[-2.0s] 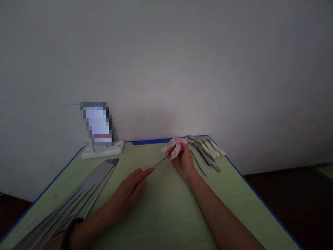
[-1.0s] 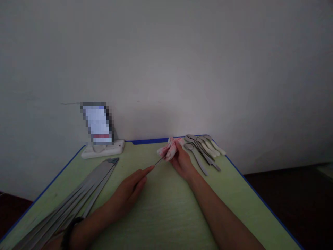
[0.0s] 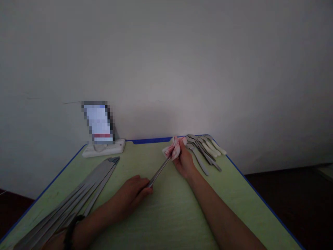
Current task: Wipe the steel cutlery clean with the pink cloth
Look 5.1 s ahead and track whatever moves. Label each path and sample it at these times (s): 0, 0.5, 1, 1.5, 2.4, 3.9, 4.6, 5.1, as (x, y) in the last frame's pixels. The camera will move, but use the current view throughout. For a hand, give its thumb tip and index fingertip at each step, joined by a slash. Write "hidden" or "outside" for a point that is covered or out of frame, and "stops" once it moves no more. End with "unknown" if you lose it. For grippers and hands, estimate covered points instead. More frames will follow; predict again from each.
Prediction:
pink and white cloth: (174, 147) (163, 153) (155, 159) (152, 159) (153, 159) (153, 159) (160, 144) (146, 151)
steel table knife: (162, 167) (160, 164) (158, 161) (154, 159) (154, 162) (151, 166) (151, 172) (141, 179)
left hand: (151, 186)/(147, 195) (151, 184)/(146, 193) (150, 182)/(144, 192) (150, 180)/(147, 190) (147, 173)/(145, 188) (146, 178)/(147, 184) (149, 185)/(145, 189) (146, 176)/(146, 181)
right hand: (180, 138)/(172, 138) (168, 143)/(162, 154) (160, 148)/(156, 161) (149, 164)/(148, 162) (153, 155)/(150, 163) (153, 153)/(153, 162) (160, 139)/(159, 142) (145, 148)/(144, 151)

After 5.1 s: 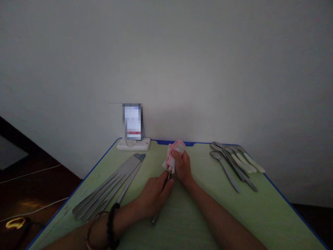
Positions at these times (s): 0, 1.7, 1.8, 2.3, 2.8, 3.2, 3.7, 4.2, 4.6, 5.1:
pink and white cloth: (173, 153) (172, 157) (174, 157) (183, 152) (180, 157) (189, 152) (178, 157) (186, 153) (183, 147) (175, 154)
steel table knife: (168, 181) (166, 178) (167, 178) (171, 174) (173, 177) (175, 179) (171, 175) (173, 178) (171, 173) (168, 174)
left hand: (172, 178)/(172, 183) (173, 176)/(174, 181) (173, 176)/(173, 180) (173, 174)/(176, 178) (175, 177)/(175, 181) (177, 184)/(174, 185) (172, 177)/(171, 177) (174, 181)/(172, 183) (172, 175)/(173, 176) (169, 175)/(171, 176)
right hand: (173, 150)/(170, 153) (176, 154)/(176, 162) (175, 155)/(176, 162) (187, 148)/(181, 147) (181, 148)/(175, 159) (191, 141)/(186, 148) (179, 147)/(174, 157) (189, 142)/(183, 149) (190, 145)/(185, 148) (178, 150)/(175, 159)

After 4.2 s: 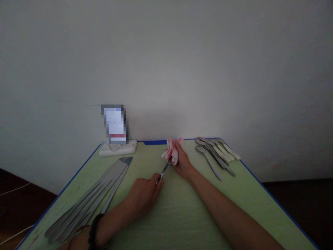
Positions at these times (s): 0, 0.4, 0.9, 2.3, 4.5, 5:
pink and white cloth: (172, 151) (169, 145) (161, 153) (169, 149) (179, 152) (179, 153)
left hand: (162, 180)/(160, 182) (160, 174)/(161, 175) (157, 174)/(159, 175) (161, 180)/(162, 175) (164, 187)/(160, 192) (163, 188)/(160, 192)
right hand: (174, 140)/(169, 148) (175, 142)/(171, 145) (163, 148)/(161, 157) (172, 141)/(165, 145) (183, 142)/(178, 144) (185, 141)/(181, 147)

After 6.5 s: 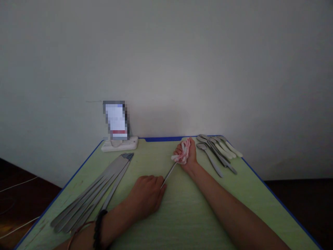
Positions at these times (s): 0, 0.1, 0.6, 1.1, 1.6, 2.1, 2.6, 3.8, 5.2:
pink and white cloth: (182, 151) (182, 151) (182, 152) (181, 151) (181, 151) (181, 152) (176, 151) (168, 153) (179, 143)
steel table knife: (166, 178) (166, 178) (166, 179) (165, 178) (165, 179) (165, 179) (165, 176) (162, 172) (166, 168)
left hand: (164, 184)/(161, 188) (164, 184)/(160, 188) (163, 185)/(160, 188) (164, 184)/(160, 188) (164, 184)/(160, 188) (164, 185)/(160, 188) (164, 183)/(160, 187) (163, 179)/(160, 183) (162, 176)/(157, 189)
right hand: (189, 137)/(186, 147) (188, 137)/(185, 147) (187, 138)/(186, 146) (187, 138)/(185, 146) (187, 139)/(184, 146) (187, 140)/(185, 145) (184, 135)/(174, 143) (172, 138)/(166, 145) (182, 136)/(177, 135)

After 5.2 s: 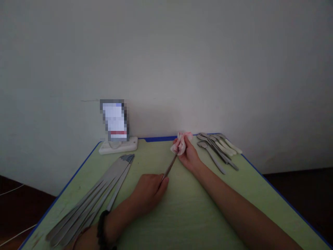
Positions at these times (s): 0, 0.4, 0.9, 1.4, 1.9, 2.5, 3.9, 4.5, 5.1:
pink and white cloth: (180, 142) (169, 150) (169, 142) (171, 142) (170, 145) (167, 147) (166, 152) stops
steel table knife: (169, 169) (164, 159) (162, 157) (164, 168) (165, 166) (165, 164) (165, 162) stops
left hand: (166, 177)/(161, 191) (163, 172)/(158, 187) (163, 172)/(157, 187) (166, 179)/(157, 191) (166, 179)/(155, 192) (164, 175)/(161, 187) (164, 173)/(162, 186) (166, 176)/(163, 187) (164, 173)/(163, 183)
right hand: (183, 136)/(178, 135) (171, 140)/(164, 147) (173, 142)/(169, 142) (173, 139)/(170, 138) (170, 140)/(166, 145) (168, 142)/(164, 149) (166, 147)/(160, 154) (165, 146)/(162, 153) (163, 153)/(163, 151)

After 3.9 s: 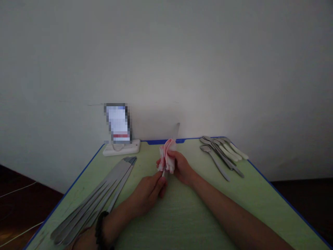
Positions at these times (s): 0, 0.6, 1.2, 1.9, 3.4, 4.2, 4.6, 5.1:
pink and white cloth: (167, 156) (167, 156) (167, 155) (164, 155) (165, 156) (163, 156) (165, 154) (172, 150)
steel table knife: (166, 165) (167, 164) (167, 163) (163, 161) (166, 162) (165, 173) (164, 173) (166, 182)
left hand: (165, 177)/(163, 190) (167, 180)/(164, 191) (165, 177)/(165, 187) (163, 173)/(162, 189) (166, 175)/(161, 192) (168, 180)/(162, 192) (167, 177)/(159, 189) (167, 192)/(158, 199)
right hand: (168, 150)/(162, 157) (167, 149)/(164, 156) (165, 157)/(165, 154) (158, 159)/(161, 154) (163, 152)/(161, 156) (162, 152)/(161, 158) (163, 149)/(162, 157) (172, 143)/(167, 149)

